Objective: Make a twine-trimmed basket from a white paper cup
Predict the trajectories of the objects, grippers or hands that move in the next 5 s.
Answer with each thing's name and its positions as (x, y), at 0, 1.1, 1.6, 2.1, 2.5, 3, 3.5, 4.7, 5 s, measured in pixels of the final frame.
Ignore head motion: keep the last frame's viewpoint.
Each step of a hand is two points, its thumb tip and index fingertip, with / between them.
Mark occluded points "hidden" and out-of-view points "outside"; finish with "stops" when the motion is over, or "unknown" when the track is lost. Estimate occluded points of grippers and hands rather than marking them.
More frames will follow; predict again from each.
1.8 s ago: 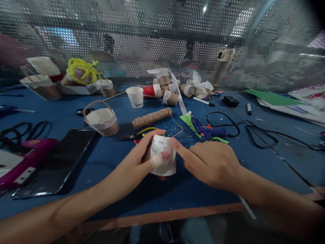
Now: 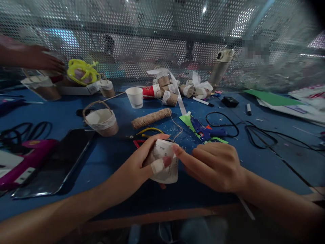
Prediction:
jute twine strand: (176, 138) (179, 140) (179, 142) (177, 144) (178, 145) (178, 144) (177, 146) (186, 158) (187, 158)
left hand: (175, 157)/(170, 140) (177, 161)/(173, 141) (176, 161)/(172, 141) (175, 163)/(172, 141) (177, 164)/(174, 143) (177, 159)/(174, 141) (175, 163)/(172, 142) (177, 166)/(171, 142) (178, 165)/(172, 142)
right hand: (186, 162)/(177, 152) (180, 153)/(181, 152) (181, 151)/(179, 149) (181, 152)/(179, 150) (184, 155)/(180, 155) (186, 160)/(177, 156) (181, 160)/(178, 155) (203, 123)/(207, 125) (209, 124)/(207, 125)

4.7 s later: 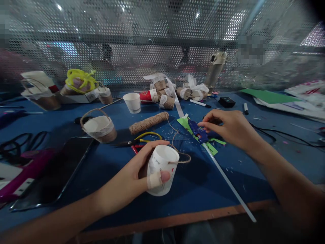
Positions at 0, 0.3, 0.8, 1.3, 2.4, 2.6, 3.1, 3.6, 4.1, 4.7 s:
white printed paper cup: (162, 170) (162, 170) (162, 168) (160, 167) (154, 158) (152, 157) (153, 157) (153, 156) (153, 155) (152, 154)
blue hot glue gun: (199, 131) (199, 131) (200, 132) (202, 134) (215, 148) (211, 154) (208, 159) (207, 162) (206, 165) (206, 165)
jute twine strand: (183, 161) (183, 162) (181, 160) (181, 157) (173, 149) (169, 149) (170, 153) stops
left hand: (173, 171)/(168, 146) (174, 169)/(168, 146) (174, 166)/(167, 146) (172, 161)/(167, 146) (165, 161)/(160, 142) (162, 160)/(159, 141) (165, 161)/(159, 141) (166, 161)/(157, 138) (166, 161)/(156, 137) (164, 160)/(155, 138)
right hand: (200, 125)/(204, 127) (206, 126)/(205, 127) (209, 139)/(202, 134) (210, 139)/(207, 132) (200, 156)/(211, 156) (200, 160)/(212, 159) (200, 161)/(212, 159) (199, 162)/(212, 162) (200, 164)/(212, 162) (202, 162)/(214, 163)

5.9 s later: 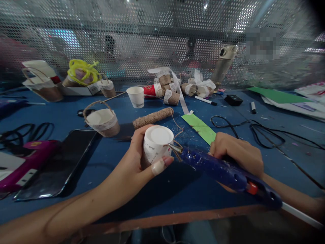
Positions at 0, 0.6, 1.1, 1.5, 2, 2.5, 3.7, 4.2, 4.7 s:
blue hot glue gun: (227, 174) (228, 171) (226, 168) (226, 167) (226, 169) (229, 171) (227, 167) (223, 153) (204, 126)
left hand: (171, 157)/(158, 131) (170, 156)/(159, 133) (168, 155)/(160, 133) (167, 155)/(161, 132) (167, 158)/(160, 132) (167, 157)/(161, 134) (168, 156)/(161, 134) (167, 155)/(164, 134) (171, 157)/(166, 137)
right hand: (210, 155)/(223, 166) (212, 152)/(226, 165) (208, 159)/(224, 163) (209, 156)/(224, 163) (212, 152)/(226, 164) (214, 151)/(227, 166) (210, 156)/(227, 163) (209, 150)/(225, 154) (211, 130)/(206, 124)

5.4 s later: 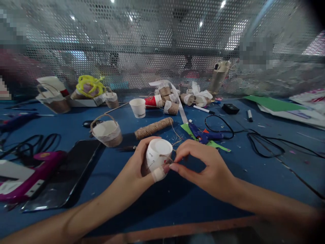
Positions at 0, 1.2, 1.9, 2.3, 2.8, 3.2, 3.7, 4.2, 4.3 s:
white printed paper cup: (159, 159) (163, 167) (164, 172) (165, 173) (164, 171) (164, 171) (165, 170) (167, 174) (166, 174)
jute twine strand: (171, 161) (178, 158) (179, 155) (181, 157) (180, 156) (180, 157) (182, 155) (184, 163) (185, 164)
left hand: (171, 165)/(161, 143) (174, 172)/(167, 148) (175, 171)/(170, 151) (175, 174)/(171, 152) (174, 173)/(168, 151) (174, 174)/(169, 151) (175, 173)/(170, 150) (174, 179)/(170, 151) (175, 178)/(171, 152)
right hand: (171, 169)/(178, 167) (179, 161)/(181, 163) (180, 158)/(182, 161) (181, 160)/(184, 162) (182, 161)/(184, 164) (181, 160)/(183, 163) (189, 148)/(188, 157) (214, 141)/(202, 133) (213, 142)/(203, 134)

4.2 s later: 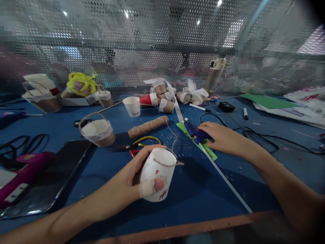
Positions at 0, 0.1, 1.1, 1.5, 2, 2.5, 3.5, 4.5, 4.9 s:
white printed paper cup: (158, 175) (157, 175) (150, 161) (149, 162) (148, 161) (169, 209) (169, 212) (163, 191) (170, 209)
blue hot glue gun: (198, 134) (197, 133) (219, 147) (220, 156) (205, 140) (176, 143) (174, 147) (187, 139) (174, 136)
jute twine strand: (176, 163) (177, 164) (168, 150) (167, 151) (166, 147) (193, 214) (195, 218) (186, 186) (194, 216)
left hand: (164, 180)/(163, 151) (165, 180)/(164, 151) (157, 165)/(156, 145) (155, 169)/(156, 142) (154, 164)/(157, 145) outside/(194, 187) outside/(192, 191) (162, 207)/(179, 176) outside/(190, 185)
right hand: (209, 139)/(197, 132) (208, 140)/(198, 132) (199, 152)/(210, 156) (199, 160)/(214, 161) (193, 144)/(196, 145) (190, 149)/(179, 141) (184, 148)/(177, 146) (190, 144)/(188, 140) (186, 145)/(177, 135)

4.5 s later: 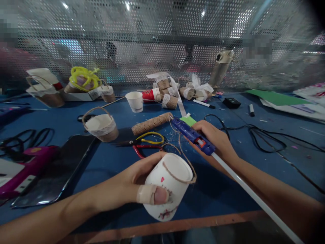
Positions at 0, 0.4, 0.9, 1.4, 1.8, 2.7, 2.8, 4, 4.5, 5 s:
white printed paper cup: (168, 186) (176, 204) (178, 205) (178, 206) (178, 206) (171, 189) (165, 176) (155, 154) (156, 154) (158, 155)
blue hot glue gun: (192, 135) (177, 132) (176, 133) (176, 132) (176, 135) (186, 129) (193, 125) (223, 151) (227, 157) (227, 161)
jute twine strand: (192, 182) (201, 212) (204, 219) (203, 217) (204, 225) (195, 202) (187, 178) (172, 145) (174, 148) (174, 148)
left hand: (168, 203)/(184, 172) outside/(195, 181) outside/(197, 195) outside/(198, 190) outside/(193, 194) (167, 234)/(187, 174) (168, 196)/(180, 158) (159, 158)/(160, 136) (161, 163)/(161, 138) (165, 163)/(164, 140)
right hand: (194, 140)/(193, 136) (189, 141)/(181, 131) (189, 144)/(180, 134) (186, 140)/(180, 132) (189, 145)/(179, 135) (187, 136)/(188, 131) (187, 132)/(193, 130) (202, 156)/(215, 159) (206, 161)/(220, 162) (205, 162)/(219, 164)

